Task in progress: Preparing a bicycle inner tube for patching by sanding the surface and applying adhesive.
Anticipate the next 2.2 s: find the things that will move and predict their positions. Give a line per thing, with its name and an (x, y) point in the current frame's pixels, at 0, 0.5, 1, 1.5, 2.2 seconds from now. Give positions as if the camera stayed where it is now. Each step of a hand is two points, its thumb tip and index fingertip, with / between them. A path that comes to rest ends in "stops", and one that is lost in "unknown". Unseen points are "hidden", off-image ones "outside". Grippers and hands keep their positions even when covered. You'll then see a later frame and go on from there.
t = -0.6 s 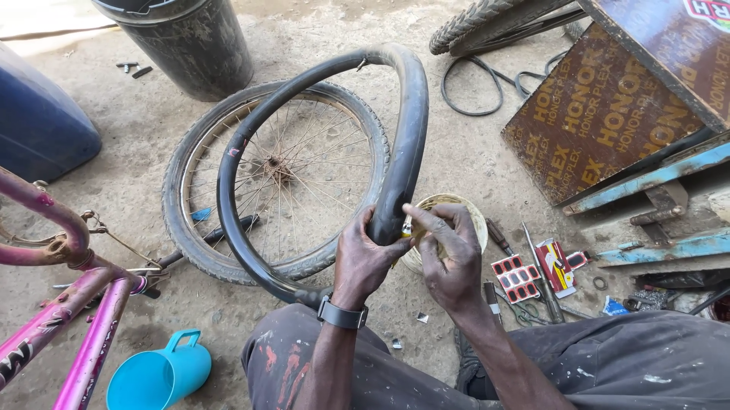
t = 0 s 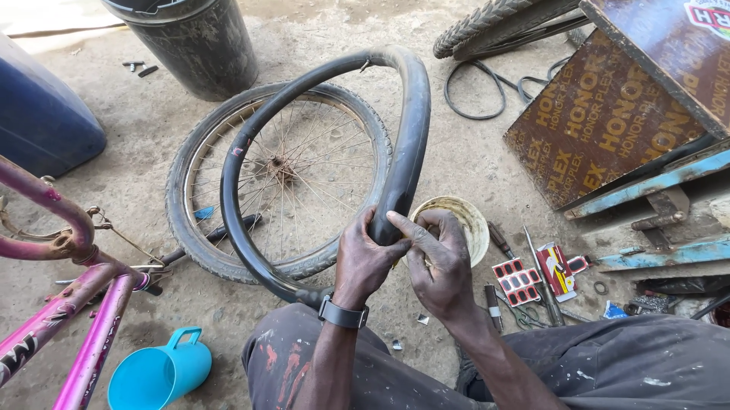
small white glue cap: hidden hidden (439, 212) (416, 222) hidden
right hand: (417, 243)/(390, 217) (457, 225)/(437, 194) (439, 220)/(431, 204) (419, 230)/(420, 211) (417, 231)/(429, 197)

